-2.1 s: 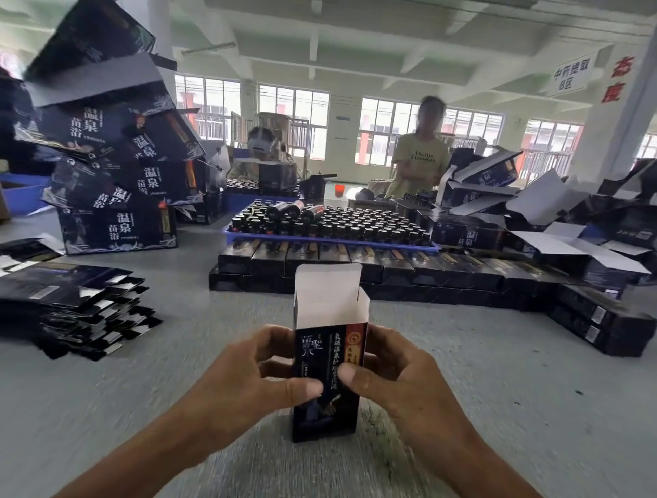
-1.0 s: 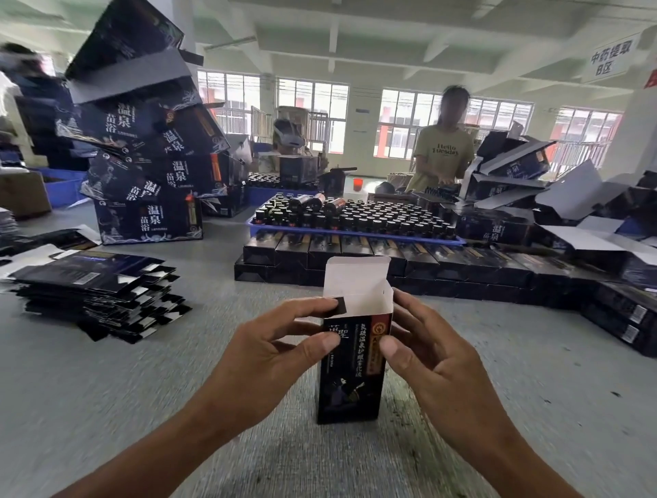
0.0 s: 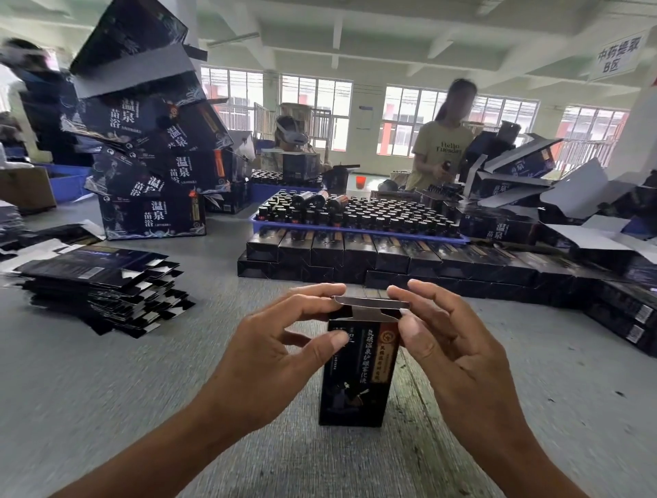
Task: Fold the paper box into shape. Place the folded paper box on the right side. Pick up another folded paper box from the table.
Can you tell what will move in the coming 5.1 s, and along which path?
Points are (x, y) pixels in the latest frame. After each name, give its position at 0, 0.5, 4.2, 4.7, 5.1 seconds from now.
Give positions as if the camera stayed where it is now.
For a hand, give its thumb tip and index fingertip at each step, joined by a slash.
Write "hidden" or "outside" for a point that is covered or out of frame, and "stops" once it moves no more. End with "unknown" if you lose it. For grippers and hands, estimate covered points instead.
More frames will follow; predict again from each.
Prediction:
left hand: (342, 333)/(345, 303) (333, 310)/(331, 289) unknown

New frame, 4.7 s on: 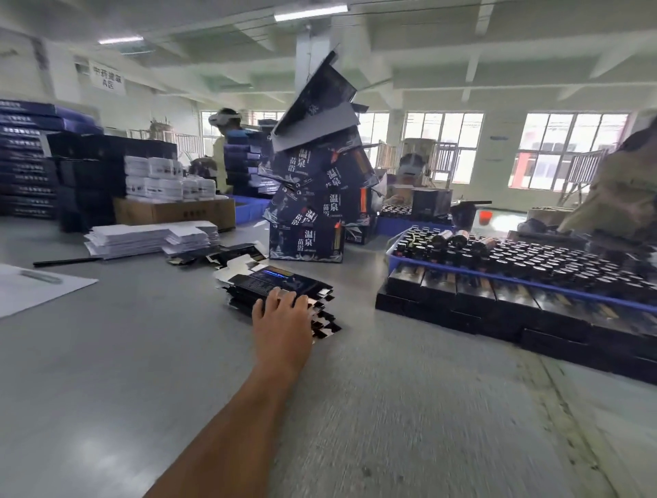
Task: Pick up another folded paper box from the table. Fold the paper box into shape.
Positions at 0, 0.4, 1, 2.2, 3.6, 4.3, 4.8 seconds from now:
dark blue paper box: hidden hidden hidden (475, 407) (520, 409) (517, 408) (521, 403)

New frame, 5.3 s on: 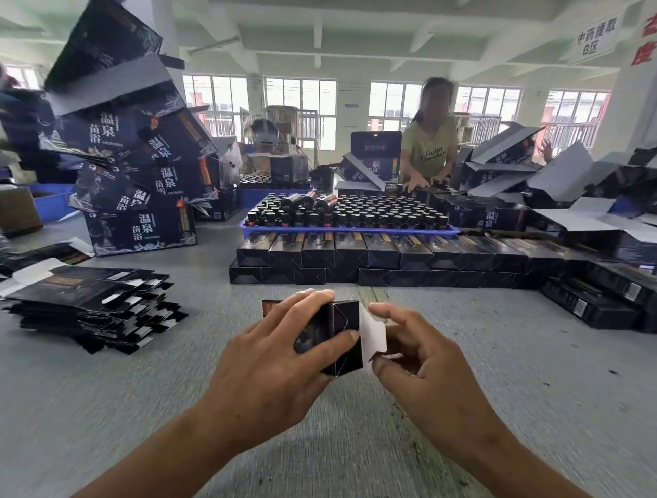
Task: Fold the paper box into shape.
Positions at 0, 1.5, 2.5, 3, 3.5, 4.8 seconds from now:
dark blue paper box: (322, 337) (335, 342) (334, 335) (348, 355) (343, 357) (345, 362)
left hand: (325, 372)/(344, 326) (358, 375)/(345, 294) (314, 316)/(305, 276) (335, 347)/(315, 287) (320, 332)/(318, 286) (322, 318)/(336, 304)
right hand: (369, 357)/(366, 307) (364, 344)/(365, 333) (341, 386)/(347, 345) (373, 350)/(379, 317) (371, 344)/(379, 292) (387, 320)/(375, 296)

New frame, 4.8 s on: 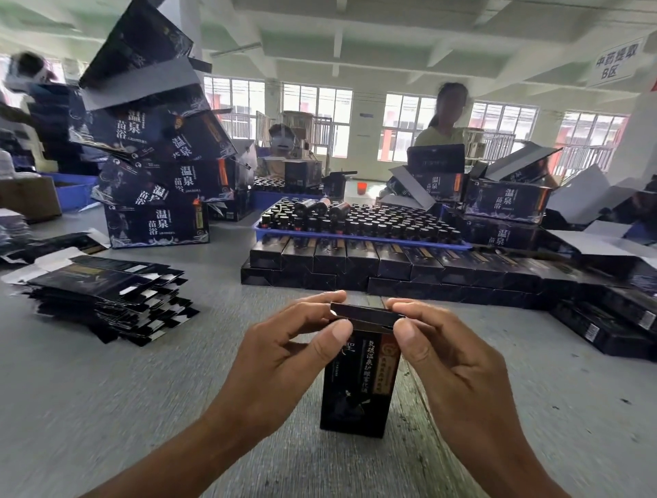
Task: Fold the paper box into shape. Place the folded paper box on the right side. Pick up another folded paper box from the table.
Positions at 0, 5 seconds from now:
dark blue paper box: (360, 371) (616, 305)
dark blue paper box: (99, 276) (309, 343)
left hand: (341, 325)/(354, 312) (349, 396)/(369, 377)
right hand: (405, 331)/(394, 308) (360, 341)/(355, 354)

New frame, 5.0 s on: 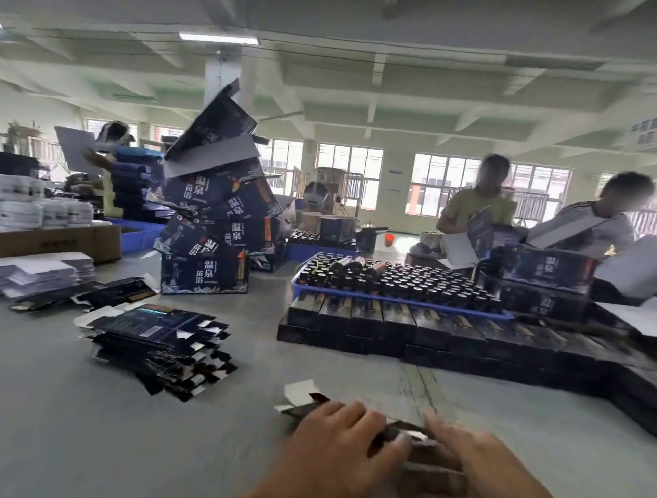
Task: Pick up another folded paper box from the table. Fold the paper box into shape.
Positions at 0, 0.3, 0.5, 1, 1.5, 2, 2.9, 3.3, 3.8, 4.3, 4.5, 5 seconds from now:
dark blue paper box: (359, 423) (359, 445) (359, 454) (344, 438) (345, 423) (361, 442) (382, 439) (383, 442) (384, 436) (384, 435) (381, 435) (379, 427)
left hand: (400, 490)/(421, 469) (408, 480)/(416, 472) outside/(404, 456) outside/(374, 369) (387, 477)/(366, 382) outside/(386, 406) (409, 496)/(417, 430) outside/(417, 436) (381, 490)/(400, 426) (381, 487)/(399, 425) (383, 482)/(404, 427) (374, 473)/(400, 418)
right hand: (407, 423)/(401, 437) (419, 479)/(413, 455) (422, 476)/(415, 452) (433, 428)/(428, 425) (439, 424)/(425, 430) (422, 450)/(425, 439) (427, 447)/(421, 406) (428, 450)/(427, 405) (425, 446)/(437, 391) (424, 452)/(419, 416) (424, 453)/(417, 416) (404, 470)/(416, 419)

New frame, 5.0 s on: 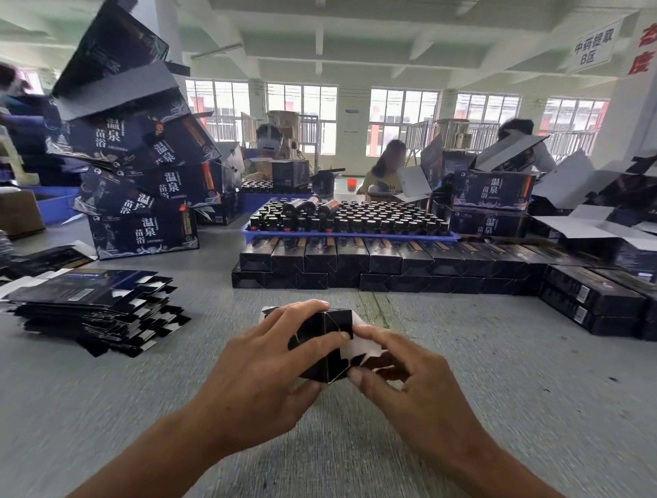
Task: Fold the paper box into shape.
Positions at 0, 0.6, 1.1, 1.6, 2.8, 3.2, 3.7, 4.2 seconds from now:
dark blue paper box: (320, 344) (323, 343) (330, 350) (337, 354) (337, 355) (336, 349) (343, 321) (352, 361)
left hand: (319, 384)/(341, 333) (319, 386)/(340, 339) (347, 385)/(345, 306) (351, 392)/(351, 307) (352, 402)/(351, 307) (353, 389)/(343, 297) (311, 323)/(279, 264) (348, 359)/(333, 315)
right hand: (344, 376)/(351, 329) (372, 368)/(358, 320) (362, 354)/(360, 339) (363, 352)/(363, 350) (360, 353)/(362, 355) (368, 349)/(365, 343) (373, 385)/(368, 340) (371, 354)/(377, 309)

